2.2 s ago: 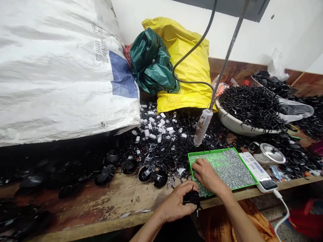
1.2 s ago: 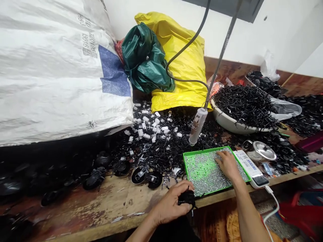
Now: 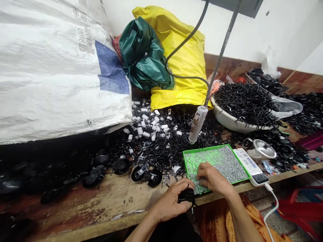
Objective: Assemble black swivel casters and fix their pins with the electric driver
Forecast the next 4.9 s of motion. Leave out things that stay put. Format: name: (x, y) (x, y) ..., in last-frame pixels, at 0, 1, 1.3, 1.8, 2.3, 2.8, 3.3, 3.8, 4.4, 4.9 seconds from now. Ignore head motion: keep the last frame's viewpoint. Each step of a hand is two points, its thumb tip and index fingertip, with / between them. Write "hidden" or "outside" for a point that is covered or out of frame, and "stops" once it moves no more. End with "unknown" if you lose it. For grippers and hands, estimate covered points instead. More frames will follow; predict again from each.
left hand: (189, 206)/(195, 195) (189, 207)/(195, 195) (192, 206)/(195, 195) (190, 206)/(195, 194) (190, 208)/(195, 196) (190, 208)/(195, 195) (191, 207)/(195, 196) (190, 206)/(195, 195) (192, 207)/(195, 196) (188, 200)/(191, 188)
right hand: (202, 178)/(200, 181) (218, 172)/(213, 170) (196, 180)/(192, 176) (208, 181)/(201, 174) (221, 178)/(218, 175) (224, 175)/(220, 175) (213, 184)/(211, 188) (196, 179)/(190, 176) (202, 180)/(196, 184) (196, 166)/(188, 168)

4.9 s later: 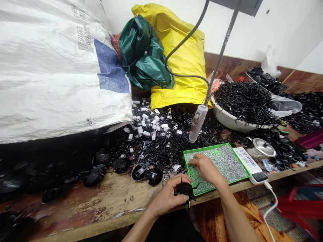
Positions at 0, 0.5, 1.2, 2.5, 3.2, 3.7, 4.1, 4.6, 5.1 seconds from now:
black plastic caster with prongs: (184, 190) (186, 191) (186, 191) (186, 190) (187, 190) (186, 191) (195, 202) (198, 206) (199, 207)
left hand: (189, 198)/(192, 186) (189, 201)/(194, 191) (189, 200)/(194, 191) (189, 200)/(194, 189) (189, 200)/(195, 189) (189, 200)/(195, 190) (193, 213)/(204, 200) (198, 218)/(208, 207) (195, 212)/(206, 205)
right hand: (196, 164)/(188, 166) (220, 167)/(217, 169) (205, 166)/(201, 165) (191, 163)/(186, 163) (213, 170)/(208, 166) (225, 172)/(220, 175) (214, 172)/(211, 175) (219, 156)/(213, 152) (215, 154)/(210, 151)

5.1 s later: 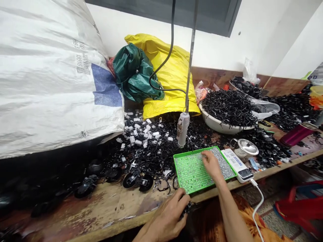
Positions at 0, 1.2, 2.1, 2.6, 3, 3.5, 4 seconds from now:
black plastic caster with prongs: (186, 208) (190, 208) (181, 209) (179, 209) (178, 208) (176, 211) (168, 206)
left hand: (182, 214)/(193, 206) (188, 213)/(197, 205) (179, 217)/(188, 205) (179, 217)/(186, 207) (178, 217)/(185, 206) (178, 221)/(184, 208) (172, 214)/(174, 201)
right hand: (203, 157)/(199, 155) (208, 158)/(210, 150) (209, 159)/(209, 151) (201, 154)/(199, 153) (200, 156)/(199, 153) (207, 159)/(206, 157) (202, 175)/(206, 182)

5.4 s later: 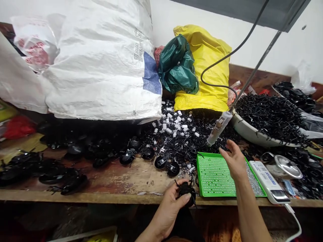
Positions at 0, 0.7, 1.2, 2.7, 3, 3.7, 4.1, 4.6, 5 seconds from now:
black plastic caster with prongs: (186, 193) (191, 200) (192, 198) (193, 198) (192, 197) (193, 199) (197, 207) (194, 198) (194, 199)
grey electric screwdriver: (220, 128) (235, 155) (235, 159) (245, 169) (245, 169) (258, 186) (265, 205) (244, 167) (241, 169)
left hand: (190, 194)/(189, 182) (194, 200)/(193, 189) (197, 198)/(194, 187) (197, 195)/(195, 188) (197, 194)/(195, 187) (199, 197)/(197, 190) (204, 211)/(204, 203) (199, 197)/(197, 189) (200, 196)/(197, 189)
right hand: (221, 149)/(227, 141) (216, 162)/(218, 148) (217, 167)/(222, 152) (222, 167)/(231, 154) (225, 168)/(233, 155) (229, 186)/(237, 165) (232, 219)/(237, 204) (222, 168)/(227, 156) (219, 168)/(225, 156)

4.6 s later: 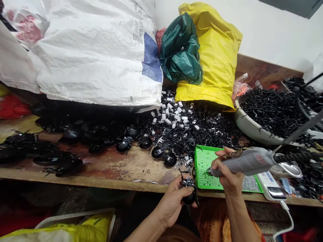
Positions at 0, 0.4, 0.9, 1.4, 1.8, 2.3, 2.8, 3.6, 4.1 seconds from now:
black plastic caster with prongs: (188, 190) (188, 191) (190, 190) (191, 192) (195, 197) (187, 184) (187, 185) (189, 186) (191, 186)
grey electric screwdriver: (244, 163) (240, 164) (264, 183) (260, 186) (266, 211) (244, 163) (247, 168) (258, 190) (261, 220)
left hand: (193, 189)/(192, 181) (194, 189)/(192, 182) (197, 189)/(195, 183) (199, 193)/(197, 185) (204, 206)/(202, 195) (192, 185)/(189, 174) (191, 183)/(190, 175) (196, 182)/(194, 175) (200, 193)/(198, 184)
right hand: (219, 162)/(227, 150) (216, 162)/(224, 150) (242, 183)/(248, 161) (227, 186)/(234, 166) (226, 219)/(232, 205) (220, 163)/(226, 151) (222, 166)/(229, 155) (227, 191)/(233, 171) (215, 215)/(218, 209)

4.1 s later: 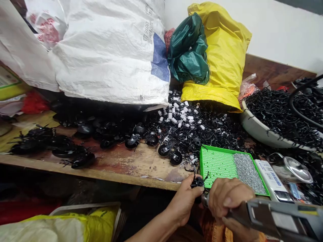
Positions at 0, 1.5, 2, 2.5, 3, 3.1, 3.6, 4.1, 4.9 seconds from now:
black plastic caster with prongs: (197, 184) hidden outside hidden hidden hidden hidden hidden hidden
black plastic caster with prongs: (152, 139) (152, 139) (152, 139) (151, 142) (150, 149) (152, 150) (165, 158) (192, 189) (195, 193)
grey electric screwdriver: (273, 219) (228, 122) (228, 122) (228, 122) (228, 122) (228, 122) (228, 122) (228, 120) (246, 152)
right hand: (224, 211)/(228, 206) (173, 167)/(173, 158) (157, 156)/(156, 147) (153, 147)/(153, 144) (153, 156)/(153, 154) (154, 159)/(153, 155) (182, 175)/(178, 162) (220, 130)/(227, 118) (224, 155)/(236, 140)

